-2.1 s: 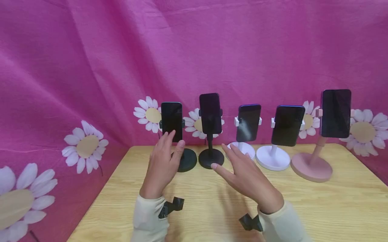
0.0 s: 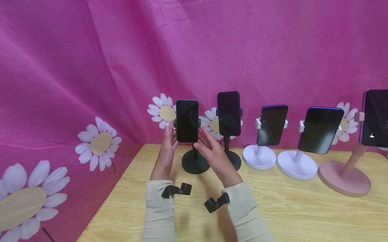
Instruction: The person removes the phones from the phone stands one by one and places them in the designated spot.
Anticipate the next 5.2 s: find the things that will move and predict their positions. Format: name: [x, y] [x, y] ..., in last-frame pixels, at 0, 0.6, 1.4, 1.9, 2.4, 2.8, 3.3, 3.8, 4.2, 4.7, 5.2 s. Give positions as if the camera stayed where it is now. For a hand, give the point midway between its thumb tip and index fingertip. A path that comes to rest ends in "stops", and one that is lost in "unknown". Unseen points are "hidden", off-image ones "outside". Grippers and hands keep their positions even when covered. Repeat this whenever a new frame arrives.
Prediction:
dark green phone stand: [195, 153] [197, 158] [214, 183] [230, 192] [245, 195] [246, 194] [244, 192] [244, 194] [243, 193] stops
black phone with light blue edge: [187, 121] [193, 126] [213, 145] [229, 152] [246, 154] stops
left hand: [174, 122] [184, 126] [207, 146] [222, 151] [236, 153] [234, 151] [231, 152] stops
right hand: [199, 133] [206, 135] [226, 151] [242, 156] [258, 160] [258, 160] [257, 156] [247, 135] [244, 133] stops

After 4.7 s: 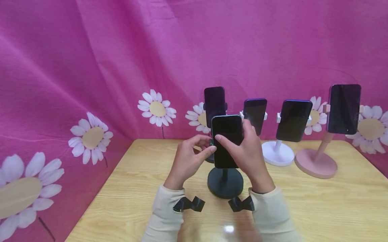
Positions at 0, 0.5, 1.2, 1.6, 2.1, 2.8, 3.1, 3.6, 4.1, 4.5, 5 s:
dark green phone stand: [225, 174] [226, 174] [226, 175] [226, 178] [226, 176] [221, 177] [218, 168] [216, 166] stops
black phone with light blue edge: [227, 142] [229, 141] [228, 142] [230, 145] [225, 145] [233, 145] [244, 145] [272, 161] [280, 180] [276, 187] [276, 189]
left hand: [215, 143] [216, 144] [212, 146] [213, 146] [214, 144] [210, 142] [206, 140] [203, 139] stops
right hand: [225, 127] [227, 127] [227, 130] [228, 132] [223, 135] [229, 133] [240, 134] [266, 147] [274, 168] [273, 177] [275, 179]

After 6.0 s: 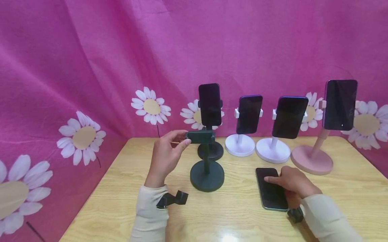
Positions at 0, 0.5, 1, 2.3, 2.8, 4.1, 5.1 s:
dark green phone stand: [206, 164] [182, 156] [177, 145] [179, 140] stops
black phone stand: [210, 147] [210, 147] [210, 147] [210, 147] [210, 147] [210, 135] [213, 153]
all-black phone: [210, 105] [210, 105] [210, 105] [210, 105] [210, 105] [210, 105] [213, 120]
left hand: [191, 136] [163, 131] [158, 120] [163, 115] [191, 117] [199, 107] [202, 121]
right hand: [271, 178] [272, 177] [271, 178] [271, 170] [229, 137] [220, 113] [227, 126]

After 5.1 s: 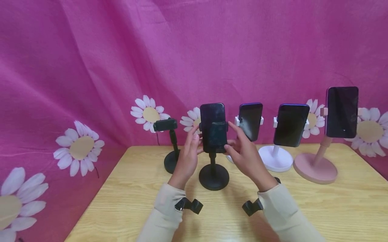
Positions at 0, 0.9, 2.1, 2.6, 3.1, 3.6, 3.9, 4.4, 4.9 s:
black phone stand: [213, 163] [216, 183] [215, 193] stops
all-black phone: [213, 128] [218, 145] [218, 154] stops
left hand: [202, 129] [209, 142] [209, 152] [205, 150] [207, 150] [206, 150] [204, 151] stops
right hand: [227, 134] [232, 151] [231, 160] [219, 139] stops

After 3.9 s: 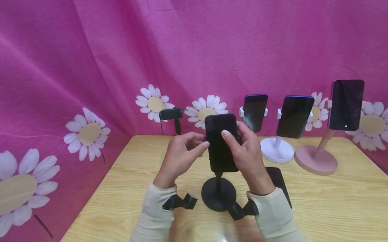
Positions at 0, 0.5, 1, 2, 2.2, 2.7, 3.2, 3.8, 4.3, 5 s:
black phone stand: [218, 181] [219, 181] [219, 182] [220, 183] [221, 184] [221, 181] [216, 176] [214, 172] stops
all-black phone: [222, 143] [222, 143] [222, 144] [221, 146] [220, 148] [220, 145] [233, 143] [248, 144] [250, 171] [251, 183]
right hand: [225, 127] [225, 127] [226, 127] [223, 129] [223, 132] [224, 133] [237, 133] [251, 130] [250, 156] [254, 171]

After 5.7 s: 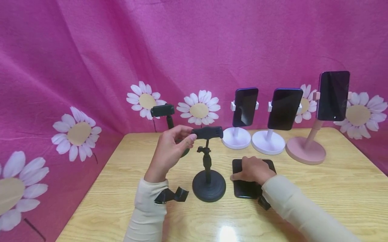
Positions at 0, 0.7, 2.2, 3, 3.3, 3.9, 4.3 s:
black phone stand: [207, 166] [207, 166] [207, 166] [204, 145] [203, 139] [200, 133] [200, 133]
left hand: [198, 134] [197, 134] [211, 154] [207, 134] [205, 128] [202, 122] [201, 122]

